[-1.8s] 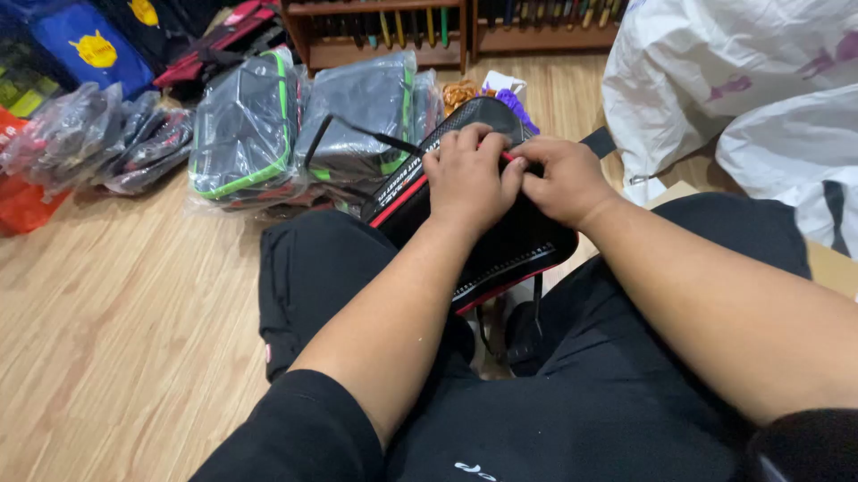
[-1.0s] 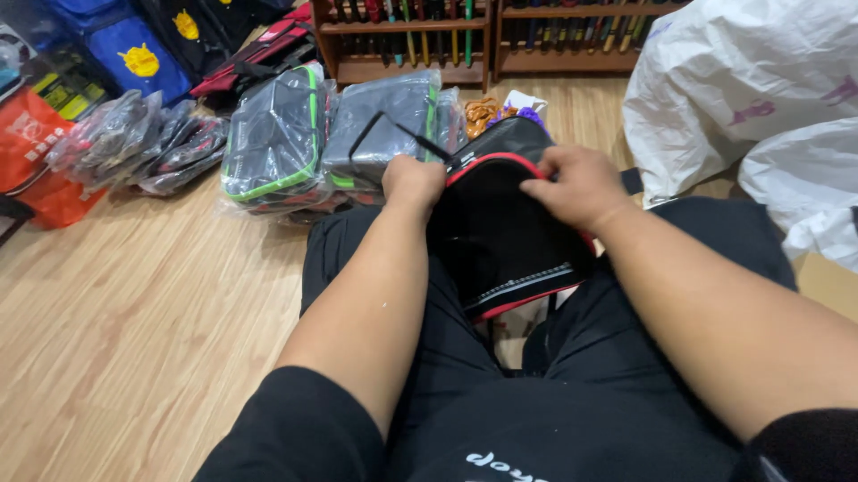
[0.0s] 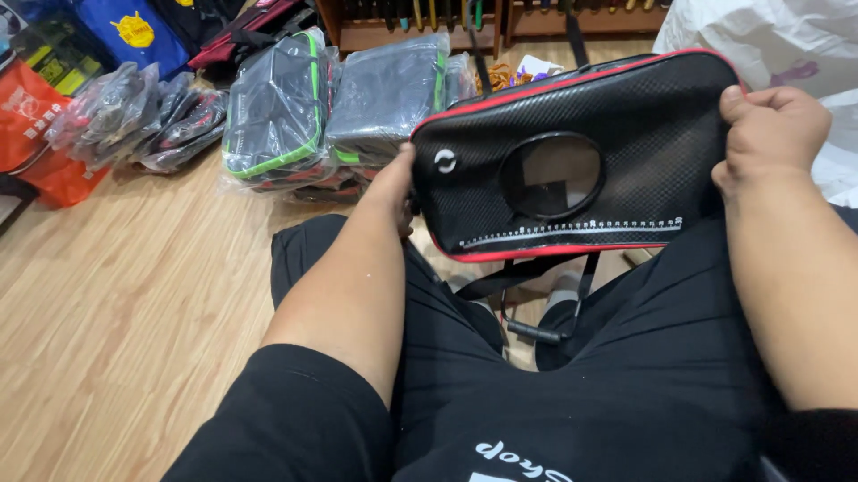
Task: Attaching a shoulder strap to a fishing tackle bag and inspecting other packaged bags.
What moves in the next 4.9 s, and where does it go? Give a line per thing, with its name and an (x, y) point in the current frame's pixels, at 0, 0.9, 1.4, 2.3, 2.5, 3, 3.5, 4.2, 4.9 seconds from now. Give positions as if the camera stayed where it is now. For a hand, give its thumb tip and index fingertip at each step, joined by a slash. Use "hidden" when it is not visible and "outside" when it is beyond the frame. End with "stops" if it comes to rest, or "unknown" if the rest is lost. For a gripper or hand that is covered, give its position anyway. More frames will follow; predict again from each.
black tackle bag with red trim: (566, 163) (544, 167) (534, 189) (537, 198) (547, 195) (548, 201) (542, 197) (561, 198) (553, 193)
left hand: (405, 142)/(419, 176) (400, 158)/(409, 169) (415, 177)/(400, 189) (416, 136)/(405, 126) (434, 157)/(429, 147) (441, 187)/(446, 181) (524, 236)/(524, 202) (443, 227)/(445, 222) (446, 202)/(412, 208)
right hand: (736, 90)/(742, 106) (681, 99)/(683, 106) (627, 137)/(630, 136) (639, 149)/(642, 149) (662, 147)/(671, 152) (660, 152)/(664, 158) (661, 146)/(664, 149) (652, 193)/(687, 160) (638, 167)/(663, 152)

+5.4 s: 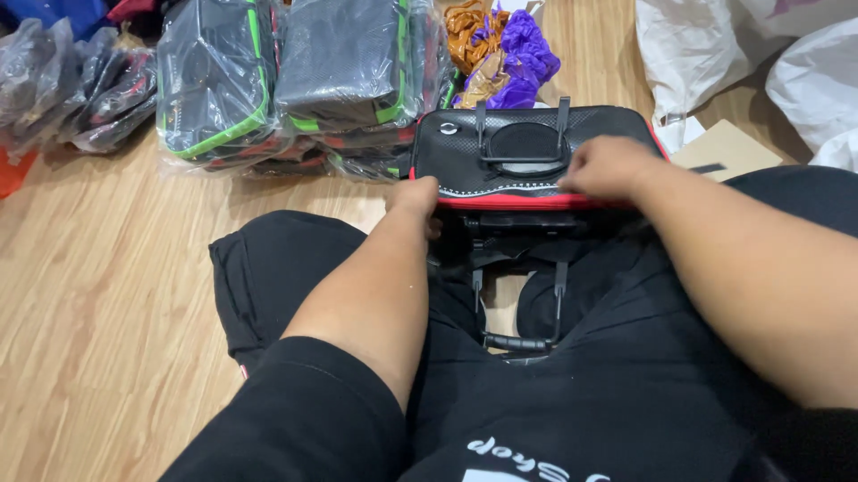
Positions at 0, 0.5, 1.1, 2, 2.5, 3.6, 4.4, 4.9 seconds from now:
black tackle bag with red trim: (534, 171) (537, 164) (538, 160) (528, 156) (523, 171) (521, 176) (515, 191) (515, 191)
black shoulder strap: hidden hidden hidden hidden hidden hidden (515, 148) (493, 124)
left hand: (435, 192)/(410, 197) (480, 182)/(444, 219) (482, 184)/(467, 201) (459, 176)/(461, 180) (458, 177)/(459, 179) (465, 180)/(441, 185) (414, 138)/(396, 153) (399, 106)/(370, 104)
right hand: (560, 193)/(576, 186) (554, 236)/(561, 229) (563, 188)/(559, 177) (565, 200)/(570, 171) (577, 173)/(589, 158) (600, 149)/(618, 142) (578, 135)/(603, 153) (604, 120)/(610, 129)

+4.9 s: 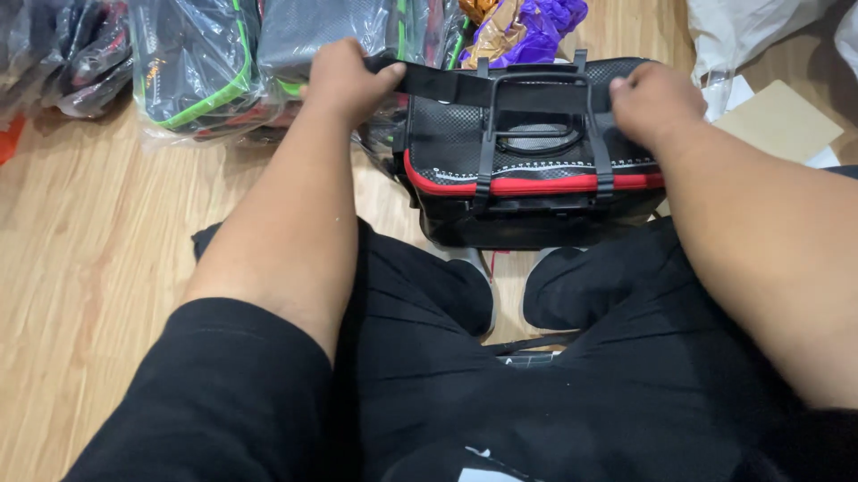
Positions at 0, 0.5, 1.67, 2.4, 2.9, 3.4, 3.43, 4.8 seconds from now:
black shoulder strap: (496, 91) (465, 113) (524, 57) (476, 6) outside (509, 5) outside (602, 21)
left hand: (392, 71)/(360, 69) (383, 43)/(366, 43) (352, 35)/(340, 29) (266, 50)/(271, 32) (307, 74)/(314, 75) (317, 79)/(325, 95) (316, 81)/(323, 96) (386, 135)/(371, 139)
right hand: (622, 85)/(628, 96) (575, 104)/(599, 110) outside/(623, 5) (644, 31)/outside (803, 1)/outside unknown

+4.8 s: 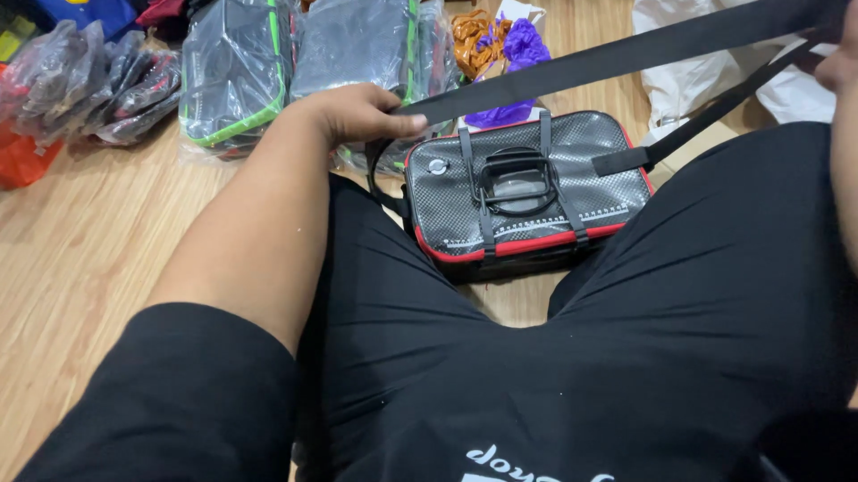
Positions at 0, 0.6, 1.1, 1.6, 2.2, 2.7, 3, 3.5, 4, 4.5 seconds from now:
black tackle bag with red trim: (527, 191) (527, 191) (527, 191) (527, 191) (527, 191) (527, 191) (532, 158) (588, 135) (572, 141) (572, 151)
black shoulder strap: (603, 60) (617, 90) (588, 56) (504, 59) (546, 129) (506, 82) (497, 23) (478, 2) (497, 72) (502, 92)
left hand: (423, 132)/(407, 138) (399, 175)/(391, 150) (384, 119)/(392, 106) (361, 63)/(356, 22) (544, 128)/(525, 120) (409, 42)/(389, 56) (343, 0)/(338, 9) (319, 12)/(320, 12) (331, 58)/(319, 31) (496, 120)/(491, 94)

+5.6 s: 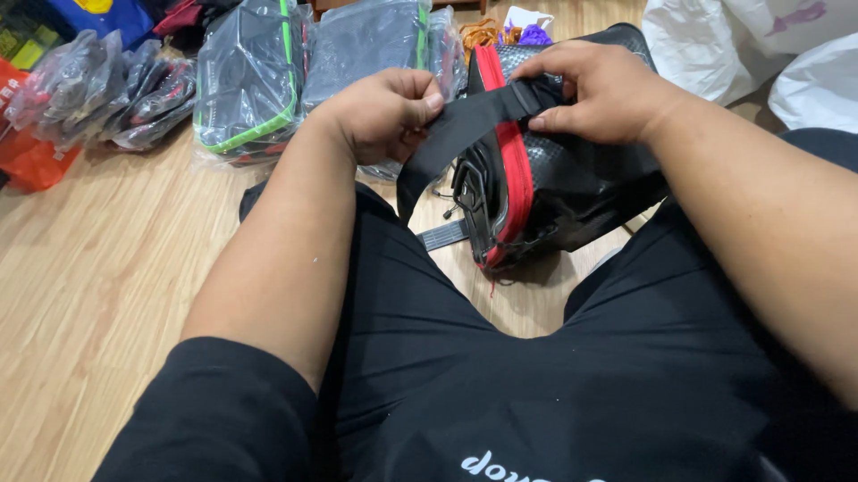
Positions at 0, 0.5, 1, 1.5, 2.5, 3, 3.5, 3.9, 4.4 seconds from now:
black shoulder strap: (469, 118) (480, 114) (472, 94) (474, 94) (482, 96) (461, 75) (460, 60) (475, 67) (470, 92)
left hand: (441, 101)/(430, 109) (457, 113)/(453, 130) (447, 78)/(448, 92) (430, 77)/(432, 95) (408, 78)/(412, 88) (355, 40)/(361, 53) (340, 35)/(350, 44) (368, 55)/(376, 70) (369, 55)/(380, 67)
right hand: (546, 128)/(524, 79) (550, 110)/(534, 67) (537, 108)/(517, 62) (542, 82)/(542, 83) (570, 54)/(562, 65) (574, 51)/(590, 70) (582, 56)/(563, 53) (609, 20)/(636, 29) (580, 86)/(578, 86)

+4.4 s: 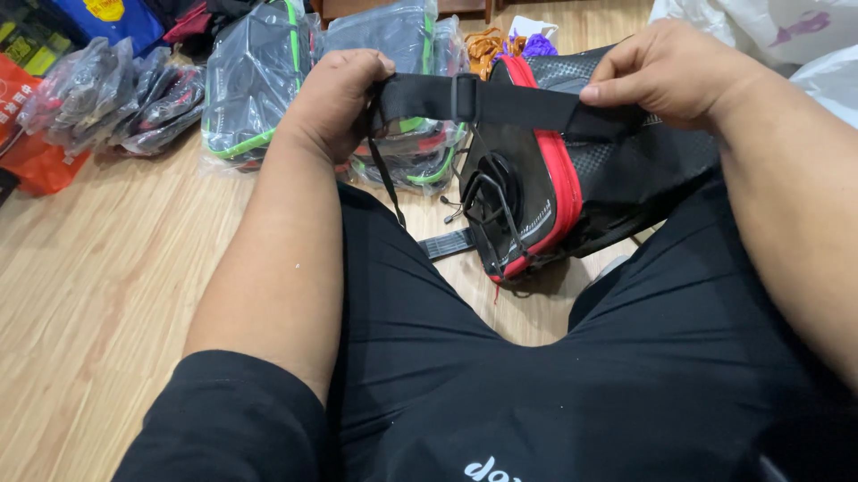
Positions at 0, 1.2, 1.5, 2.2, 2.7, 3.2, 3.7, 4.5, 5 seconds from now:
black tackle bag with red trim: (579, 163) (579, 163) (579, 163) (579, 163) (579, 163) (596, 155) (548, 209) stops
black shoulder strap: (483, 102) (487, 119) (482, 121) (555, 88) (580, 99) (578, 62) (522, 97) (570, 128) (529, 152)
left hand: (383, 64)/(393, 76) (389, 95)/(396, 110) (406, 87)/(414, 94) (447, 130)/(450, 145) (464, 164)/(455, 174) (440, 59)/(440, 80) (453, 44)/(453, 70) (456, 171)/(452, 179) (452, 136)/(452, 151)
right hand: (592, 97)/(590, 97) (617, 81)/(613, 77) (556, 125)/(565, 88) (704, 5)/(696, 3) outside outside (596, 138)/(608, 145) (724, 20)/(716, 27) (612, 153)/(622, 153)

